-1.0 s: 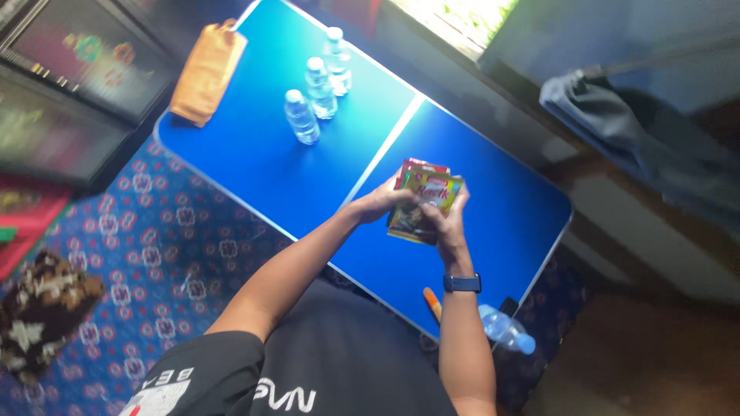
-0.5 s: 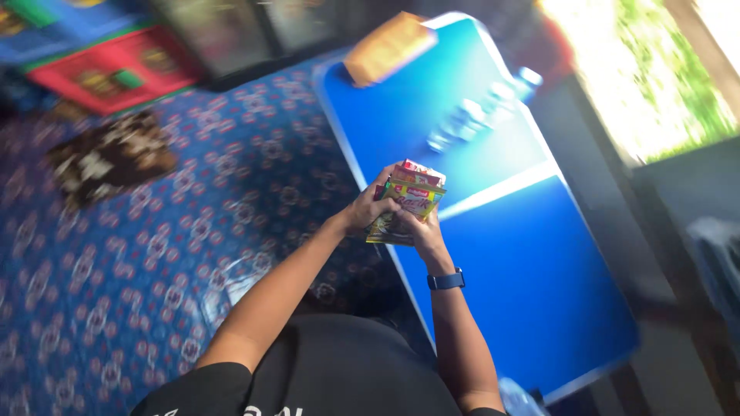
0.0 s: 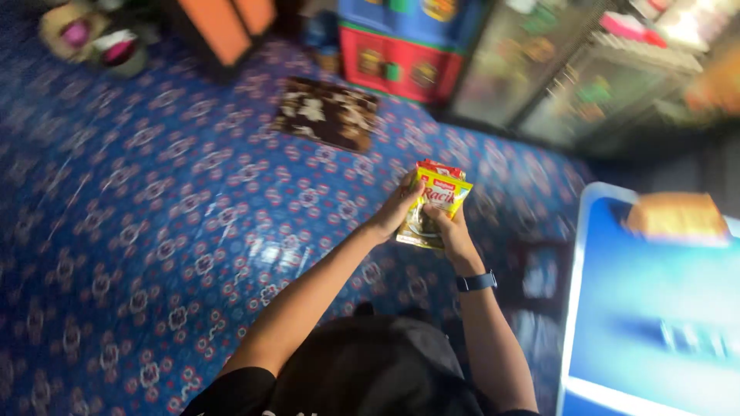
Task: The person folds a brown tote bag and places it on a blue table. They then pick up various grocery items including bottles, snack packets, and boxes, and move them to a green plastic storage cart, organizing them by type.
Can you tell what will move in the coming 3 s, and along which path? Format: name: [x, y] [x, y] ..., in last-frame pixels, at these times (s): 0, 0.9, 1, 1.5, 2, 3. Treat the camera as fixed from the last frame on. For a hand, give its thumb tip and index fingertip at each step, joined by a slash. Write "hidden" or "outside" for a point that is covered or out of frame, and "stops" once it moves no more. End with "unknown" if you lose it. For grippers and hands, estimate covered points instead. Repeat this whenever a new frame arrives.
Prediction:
stack of yellow and red seasoning packets: [432, 206] [40, 57] [7, 46] outside outside outside
left hand: [421, 183]/[433, 171] [13, 46]/[14, 46] outside outside outside outside
right hand: [428, 207]/[436, 186] [37, 57]/[31, 46] [6, 46]/[2, 37] outside outside outside

